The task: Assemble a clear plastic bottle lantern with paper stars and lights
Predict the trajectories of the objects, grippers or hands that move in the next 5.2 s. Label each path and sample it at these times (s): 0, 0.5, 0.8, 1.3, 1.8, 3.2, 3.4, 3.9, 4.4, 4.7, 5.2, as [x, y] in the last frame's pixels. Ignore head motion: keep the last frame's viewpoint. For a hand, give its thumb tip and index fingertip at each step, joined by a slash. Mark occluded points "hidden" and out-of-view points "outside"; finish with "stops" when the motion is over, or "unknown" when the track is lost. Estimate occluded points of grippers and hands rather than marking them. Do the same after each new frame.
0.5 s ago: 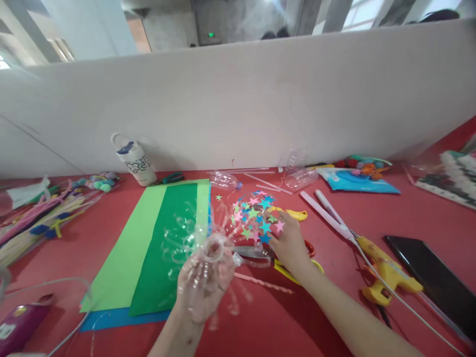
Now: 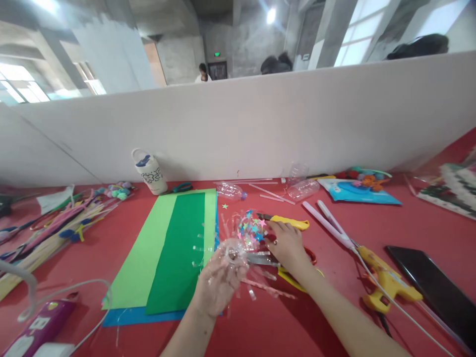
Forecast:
clear plastic bottle top cut into fringed strips: [231, 256] [244, 258] [251, 261] [246, 290] [249, 303] [247, 297] stops
scissors with red and yellow handles: [278, 261] [278, 261] [278, 261] [278, 261] [278, 261] [278, 261] [278, 261] [278, 261] [277, 261] [288, 266] [333, 297]
left hand: [228, 259]/[230, 245] [242, 260]/[239, 241] [254, 267]/[250, 248] [251, 294]/[249, 279] [245, 320]/[252, 302] [234, 308]/[233, 291] [232, 304]/[232, 288] [222, 298]/[225, 274] [208, 305]/[211, 288] [205, 311]/[207, 295] [230, 329]/[231, 320]
right hand: [264, 230]/[265, 226] [276, 270]/[271, 262] [273, 274]/[269, 264] [264, 295]/[263, 301] [264, 305]/[258, 309] [262, 296]/[257, 294] [280, 295]/[272, 291] [298, 287]/[286, 281] [284, 266]/[283, 253] [299, 275]/[302, 267] [316, 317]/[322, 309]

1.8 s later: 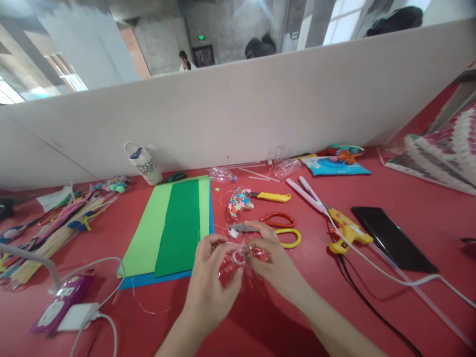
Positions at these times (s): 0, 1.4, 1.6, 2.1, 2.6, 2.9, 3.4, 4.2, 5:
scissors with red and yellow handles: [265, 228] [265, 228] [265, 228] [265, 228] [262, 228] [271, 230] [299, 242] [258, 240] [271, 238]
left hand: [233, 265]/[238, 252] [226, 263]/[224, 250] [224, 260]/[223, 248] [217, 258]/[217, 239] [205, 264]/[207, 252] [203, 268]/[204, 256] [223, 275]/[223, 270] [225, 255]/[228, 256] [224, 255]/[227, 255]
right hand: [248, 255]/[243, 258] [246, 249]/[242, 249] [260, 246]/[254, 245] [277, 243]/[268, 240] [269, 232]/[268, 222] [281, 237]/[284, 231] [289, 260]/[294, 255] [254, 260]/[260, 249] [260, 256]/[266, 250]

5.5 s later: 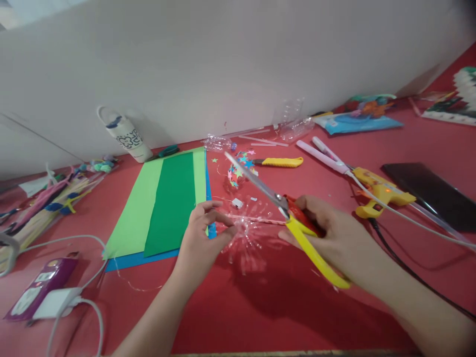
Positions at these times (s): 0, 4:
scissors with red and yellow handles: [288, 214] [297, 275]
right hand: [279, 229]/[295, 224] [299, 283]/[314, 286]

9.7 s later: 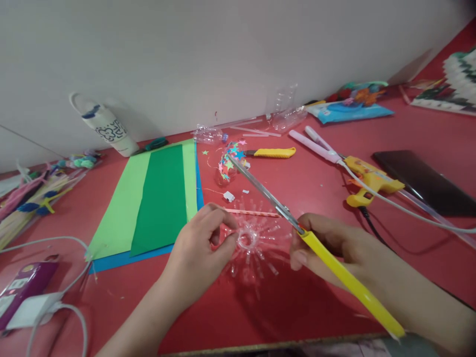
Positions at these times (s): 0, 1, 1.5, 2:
left hand: [229, 233]/[235, 234] [209, 229]/[219, 230] [225, 227]/[233, 228] [218, 230]/[222, 225]

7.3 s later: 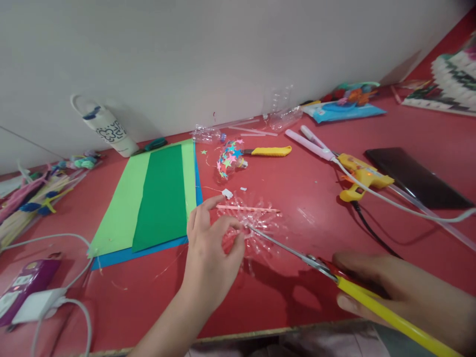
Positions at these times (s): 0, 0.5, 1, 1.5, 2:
clear plastic bottle top cut into fringed strips: [245, 230] [240, 229] [233, 226] [223, 225] [224, 215]
scissors with red and yellow handles: [335, 278] [314, 261] [294, 244] [274, 228] [241, 200]
left hand: [235, 230]/[241, 232] [227, 231]/[230, 233] [215, 225]/[219, 226] [209, 221]/[211, 221] [213, 215]/[216, 215]

